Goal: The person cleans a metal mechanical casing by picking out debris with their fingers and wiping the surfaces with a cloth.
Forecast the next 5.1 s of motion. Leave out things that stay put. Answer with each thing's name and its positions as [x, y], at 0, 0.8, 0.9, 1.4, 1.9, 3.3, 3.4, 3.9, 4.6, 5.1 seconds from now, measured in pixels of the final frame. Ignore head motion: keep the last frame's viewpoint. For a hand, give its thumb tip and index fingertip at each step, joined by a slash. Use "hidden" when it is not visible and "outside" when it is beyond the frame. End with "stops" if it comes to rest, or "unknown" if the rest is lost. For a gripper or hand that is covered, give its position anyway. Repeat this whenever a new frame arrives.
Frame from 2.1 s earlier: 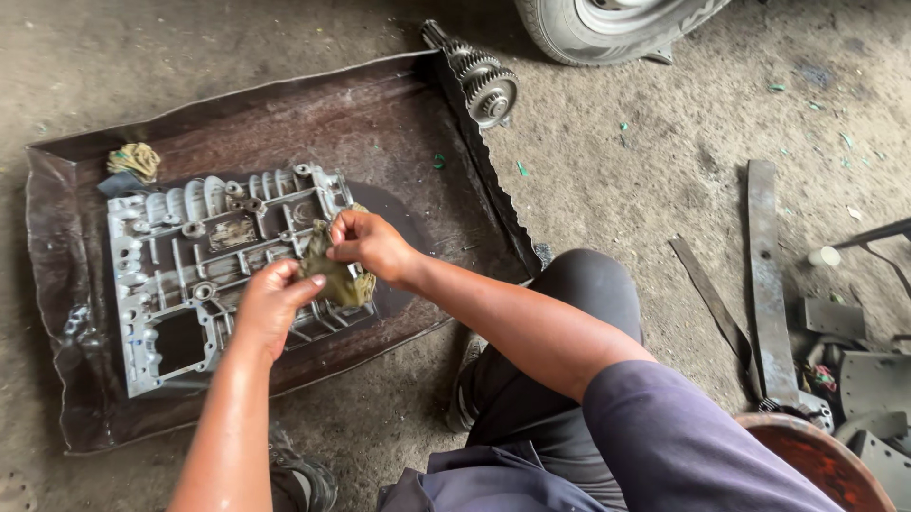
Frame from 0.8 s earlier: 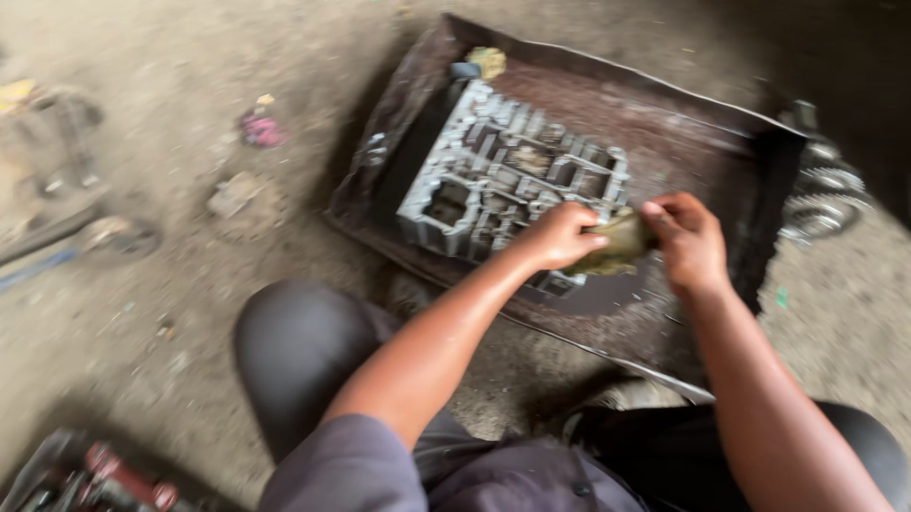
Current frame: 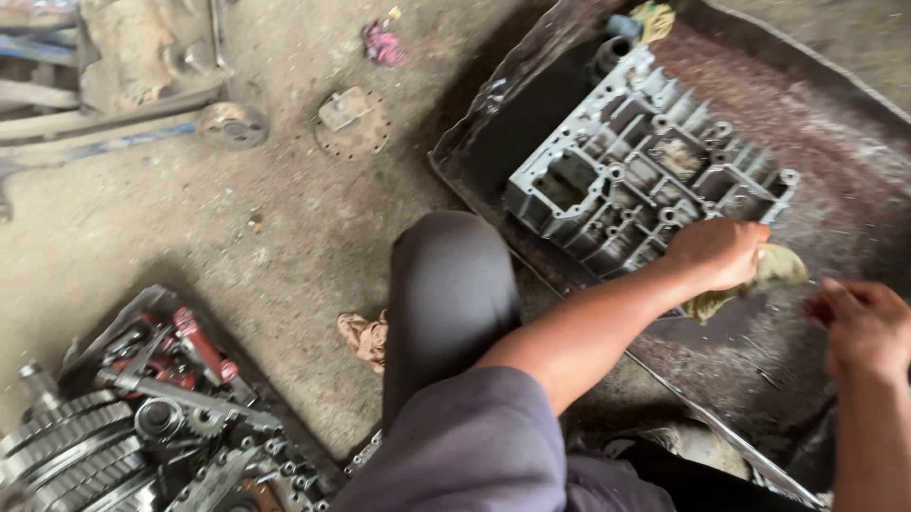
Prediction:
olive-yellow cleaning cloth: [750, 277] [700, 287] [704, 286] [682, 291] [734, 278] [775, 250] stops
left hand: [753, 254]/[754, 249] [667, 234]/[661, 231] [670, 233]/[664, 232] [649, 244]/[646, 238] [692, 278]/[704, 267] [674, 223]/[661, 212] [661, 219]/[649, 198] [661, 225]/[654, 199] stops
right hand: [830, 289]/[828, 292] [740, 397]/[744, 394] [741, 393]/[746, 388] [739, 311]/[744, 310] [678, 277]/[672, 272] [735, 274]/[740, 285] [740, 259]/[749, 264] [733, 215]/[734, 208] [737, 207]/[735, 201] [730, 211]/[732, 203]

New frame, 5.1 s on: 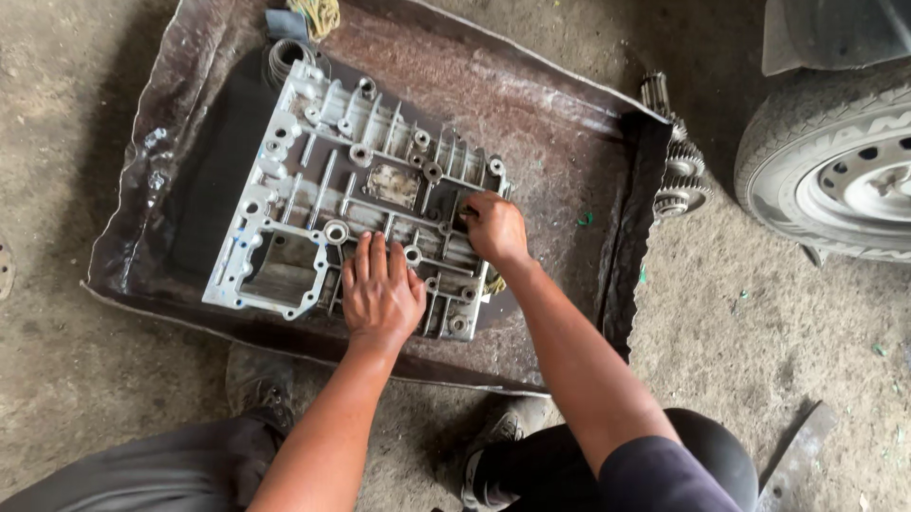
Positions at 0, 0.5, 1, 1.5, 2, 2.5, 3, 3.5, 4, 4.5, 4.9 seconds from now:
left hand: [409, 272]/[393, 244] [407, 274]/[393, 246] [407, 273]/[392, 245] [409, 275]/[395, 246] [409, 274]/[395, 246] [399, 243]/[369, 210] [379, 231]/[341, 194] stops
right hand: [467, 218]/[466, 208] [478, 224]/[472, 220] [471, 220]/[475, 215] [473, 214]/[470, 212] [476, 220]/[473, 224] [480, 224]/[468, 223] [471, 227]/[467, 226] [480, 221]/[483, 234] [474, 225]/[476, 231] [483, 221]/[483, 230] [506, 239]/[496, 240]

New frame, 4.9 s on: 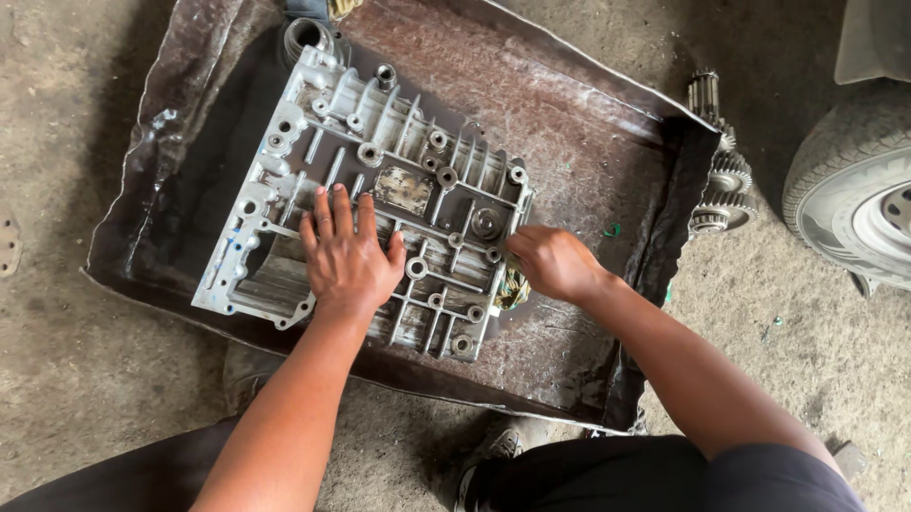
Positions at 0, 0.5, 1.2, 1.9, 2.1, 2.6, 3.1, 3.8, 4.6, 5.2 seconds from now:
right hand: [529, 249]/[519, 249] [523, 251]/[519, 249] [521, 215]/[504, 208] [494, 224]/[496, 214] [502, 225]/[505, 214] [506, 225]/[508, 218] [514, 214]/[521, 209] [508, 211]/[507, 201] [506, 209]/[508, 203] [493, 219]/[485, 206]

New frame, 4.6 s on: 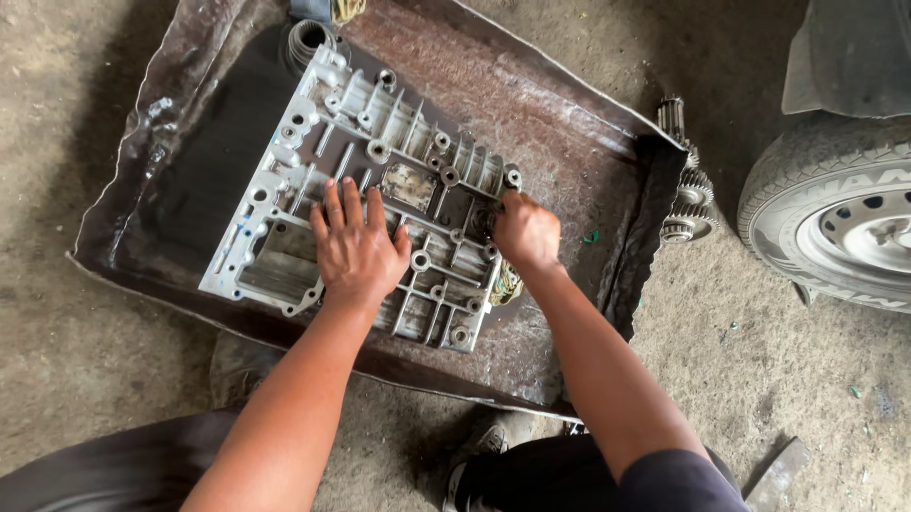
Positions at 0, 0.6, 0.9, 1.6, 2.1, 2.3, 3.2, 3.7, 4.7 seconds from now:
right hand: [502, 212]/[504, 207] [490, 221]/[483, 209] [493, 228]/[483, 225] [490, 210]/[496, 207] [495, 212]/[503, 207] [494, 211]/[500, 207] [500, 219]/[506, 212] [510, 216]/[508, 210] [497, 236]/[503, 231]

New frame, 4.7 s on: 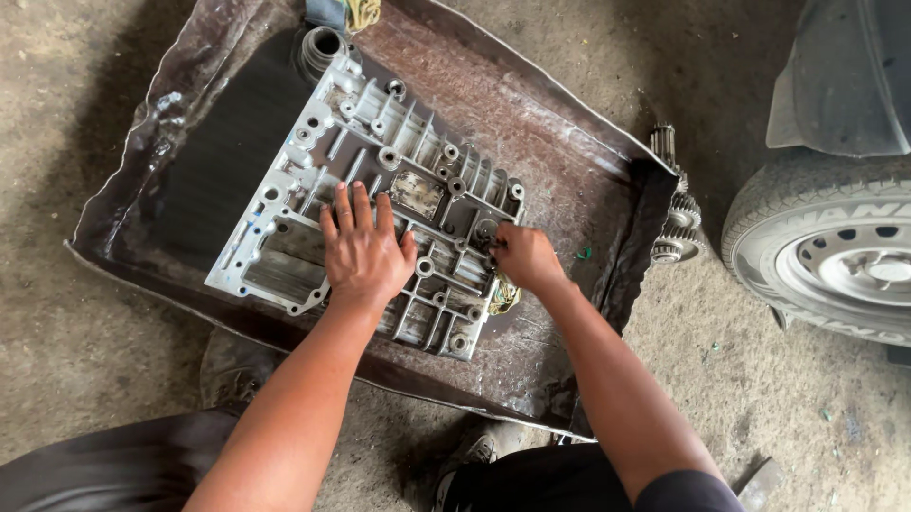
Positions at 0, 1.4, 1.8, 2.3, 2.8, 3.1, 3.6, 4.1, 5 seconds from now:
right hand: [498, 245]/[504, 240] [497, 225]/[493, 222] [479, 224]/[481, 216] [477, 211]/[473, 210] [475, 209]/[468, 207] [473, 211]/[467, 210] [468, 211]/[467, 208] [462, 227]/[460, 222] [470, 215]/[466, 209]

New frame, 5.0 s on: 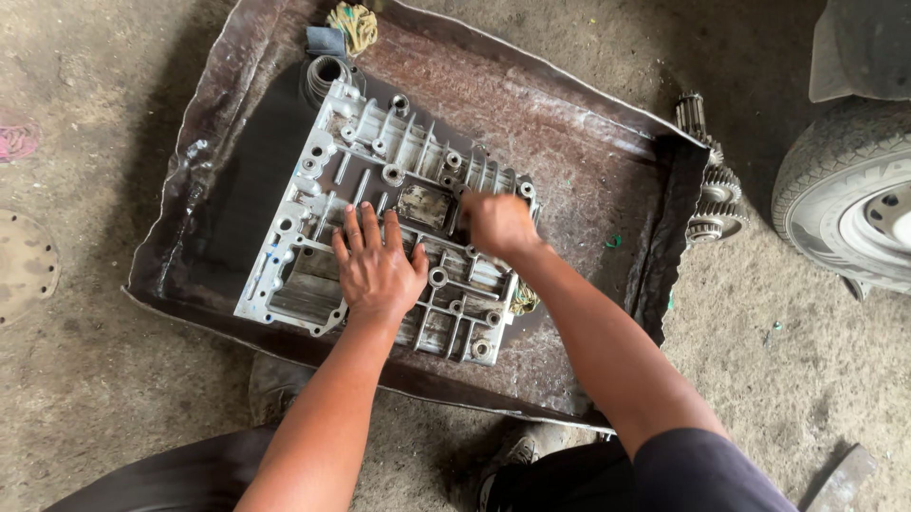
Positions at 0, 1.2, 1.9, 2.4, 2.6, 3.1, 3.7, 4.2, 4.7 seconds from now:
right hand: [479, 218]/[474, 212] [475, 215]/[473, 212] [477, 216]/[471, 207] [468, 229]/[462, 221] [471, 231]/[466, 225] [478, 223]/[471, 216] [479, 226]/[478, 224] [478, 231]/[477, 228] [465, 231]/[478, 227]

